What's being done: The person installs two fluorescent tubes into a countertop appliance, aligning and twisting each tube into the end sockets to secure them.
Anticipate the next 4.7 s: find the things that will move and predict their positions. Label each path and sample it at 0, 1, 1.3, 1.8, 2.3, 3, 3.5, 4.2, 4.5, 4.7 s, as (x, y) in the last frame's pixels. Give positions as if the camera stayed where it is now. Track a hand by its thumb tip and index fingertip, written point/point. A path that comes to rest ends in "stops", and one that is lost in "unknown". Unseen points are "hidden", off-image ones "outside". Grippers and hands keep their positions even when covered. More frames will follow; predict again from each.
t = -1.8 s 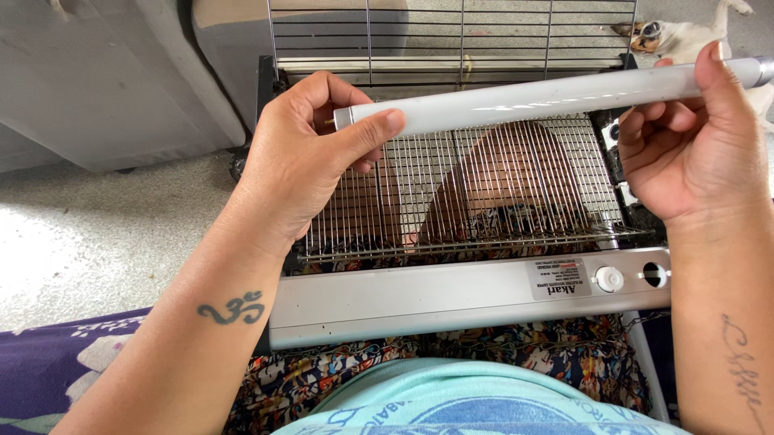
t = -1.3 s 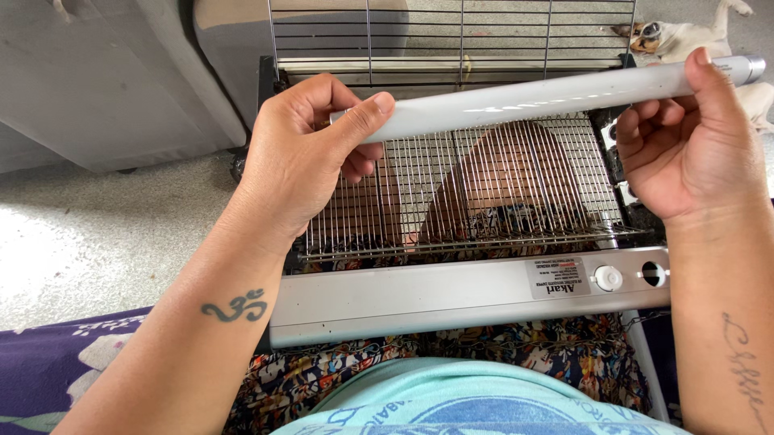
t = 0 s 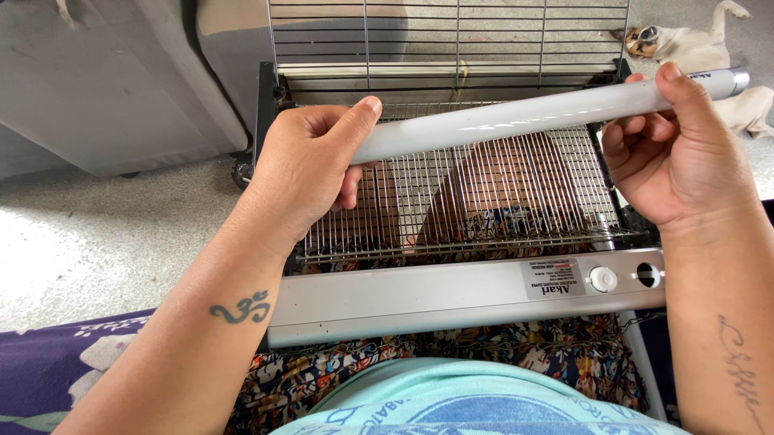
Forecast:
white fluorescent tube: (538, 115) (534, 117) (534, 118) (534, 118) (536, 117) (542, 129) (560, 104) (559, 93) (551, 71) (547, 86)
left hand: (370, 103)/(376, 131) (370, 105)/(375, 132) (370, 105)/(377, 136) (372, 106)/(376, 137) (375, 107)/(381, 149) (424, 149)/(393, 181) (431, 149)/(405, 181) (438, 191)/(425, 158) (464, 164)/(447, 126) (461, 162)/(445, 130)
right hand: (667, 71)/(647, 88) (661, 73)/(641, 92) (661, 72)/(641, 93) (660, 74)/(642, 93) (651, 78)/(630, 96) (503, 122)/(497, 133) (707, 55)/(678, 63) (584, 66)/(568, 80) (542, 77)/(518, 85) (708, 23)/(692, 57)

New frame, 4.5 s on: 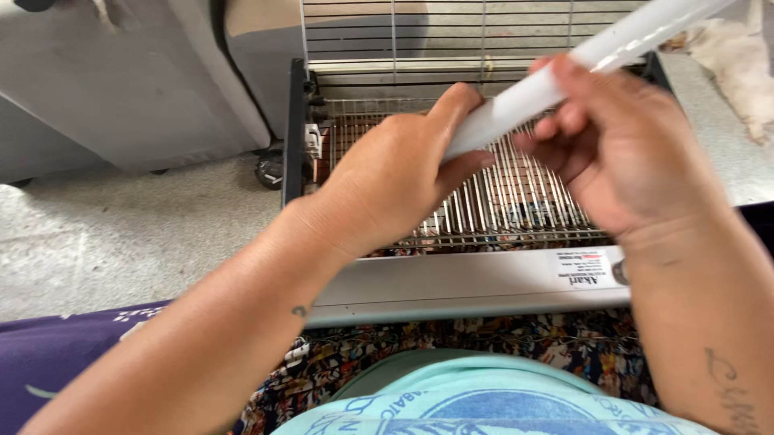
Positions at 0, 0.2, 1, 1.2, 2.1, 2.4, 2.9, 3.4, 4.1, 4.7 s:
white fluorescent tube: (583, 65) (578, 81) (521, 100) (542, 79) (474, 118) (476, 118) (478, 122) (480, 123) (486, 120) (480, 113)
left hand: (491, 159)/(474, 121) (487, 157)/(471, 125) (495, 122)/(504, 83) (502, 109)/(526, 58) (463, 131)/(494, 103) (464, 130)/(495, 102) (466, 133)/(494, 106) (478, 133)/(497, 106) (457, 134)/(498, 104) (445, 108)/(474, 74)
right hand: (573, 72)/(548, 80) (753, 14)/(734, 50) (696, 110)/(705, 80) (686, 104)/(697, 82) (709, 109)/(701, 89) (704, 108)/(698, 89) (704, 113)/(699, 96) (699, 109)/(697, 94) (692, 110)/(695, 95) (482, 143)/(478, 104)

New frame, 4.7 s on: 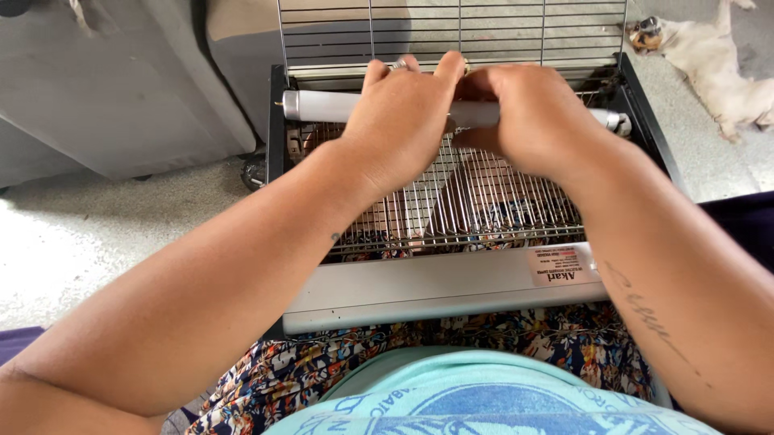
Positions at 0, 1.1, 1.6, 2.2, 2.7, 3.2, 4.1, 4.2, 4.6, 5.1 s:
white fluorescent tube: (457, 114) (451, 111) (474, 128) (481, 127) (477, 129) (471, 130) (478, 120) (477, 120) (479, 126) (477, 118)
left hand: (422, 109)/(450, 75) (310, 153)/(274, 114) (308, 155)/(277, 117) (309, 157)/(276, 114) (306, 154)/(275, 112) (304, 156)/(274, 110) (468, 129)/(485, 114) (486, 129)/(501, 103) (539, 137)/(531, 112) (546, 126)/(527, 112)
right hand: (459, 143)/(455, 104) (465, 129)/(442, 100) (460, 145)/(435, 115) (450, 150)/(431, 116) (444, 153)/(424, 117) (439, 154)/(419, 118) (633, 86)/(653, 40) (646, 107)/(670, 82) (652, 131)/(665, 99) (634, 130)/(655, 104)

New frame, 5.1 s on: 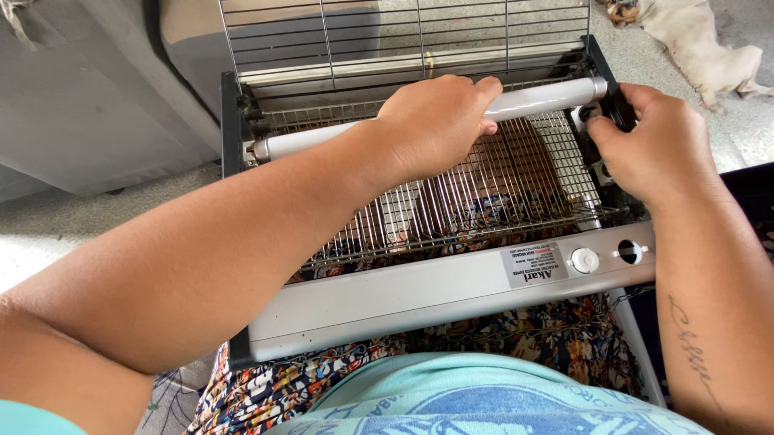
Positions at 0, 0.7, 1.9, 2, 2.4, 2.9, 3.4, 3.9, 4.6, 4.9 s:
left hand: (500, 124)/(481, 110) (493, 134)/(476, 129) (486, 136)/(472, 134) (488, 135)/(475, 131) (480, 136)/(472, 134) (478, 140)/(473, 131) (492, 140)/(480, 113) (492, 138)/(485, 118) stops
right hand: (592, 121)/(612, 93) (598, 121)/(608, 105) (592, 123)/(613, 110) (588, 122)/(610, 110) (583, 138)/(597, 90) (581, 133)/(585, 102) (573, 131)/(577, 94) (577, 128)/(585, 101) (574, 131)/(584, 104) (570, 137)/(577, 101)

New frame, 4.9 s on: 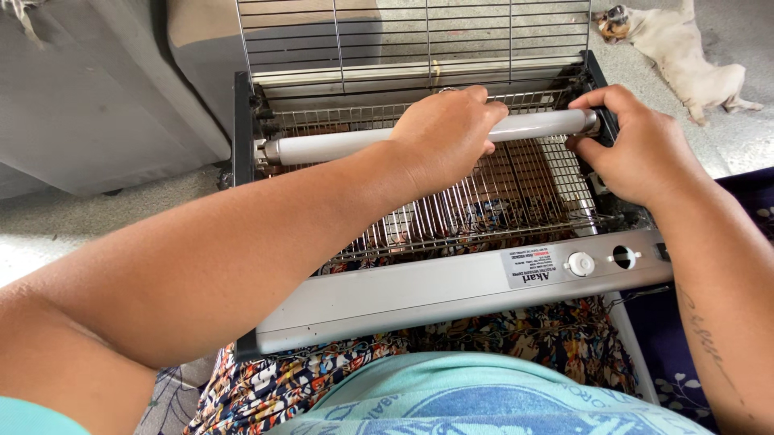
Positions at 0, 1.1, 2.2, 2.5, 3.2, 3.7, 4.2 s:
white fluorescent tube: (432, 135) (438, 138) (430, 139) (424, 137) (415, 141) stops
left hand: (490, 149)/(492, 126) (488, 151)/(492, 132) (427, 153)/(441, 135) (350, 169)/(336, 140) (337, 171)/(321, 148) (353, 164)/(337, 141) (342, 172)/(335, 144)
right hand: (571, 146)/(578, 112) (578, 146)/(584, 118) (497, 154)/(493, 128) (493, 151)/(494, 125) (494, 149)/(494, 128) (482, 148)/(477, 121) (487, 151)/(486, 123)

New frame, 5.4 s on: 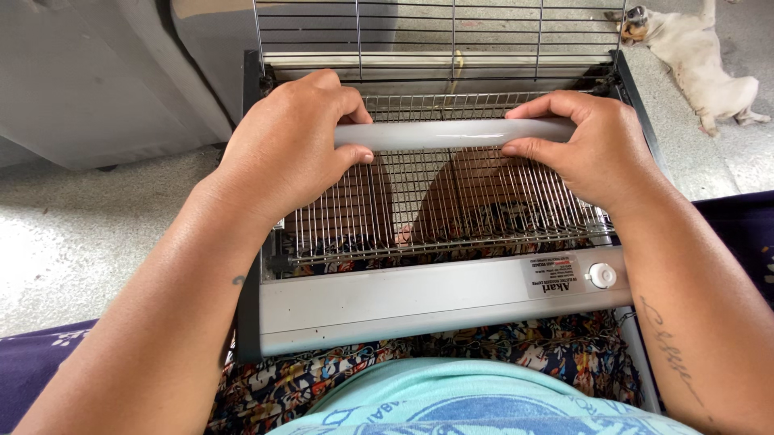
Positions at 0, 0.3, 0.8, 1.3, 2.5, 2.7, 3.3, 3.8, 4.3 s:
left hand: (372, 157)/(359, 136) (373, 158)/(359, 138) (373, 156)/(359, 135) (369, 158)/(357, 134) (341, 150)/(347, 125) (359, 160)/(344, 130) stops
right hand: (508, 149)/(513, 121) (505, 150)/(512, 122) (508, 149)/(512, 121) (506, 148)/(513, 119) (396, 189)/(373, 115) (467, 174)/(447, 113) (544, 155)/(542, 122) (541, 152)/(541, 124) (539, 146)/(532, 121)

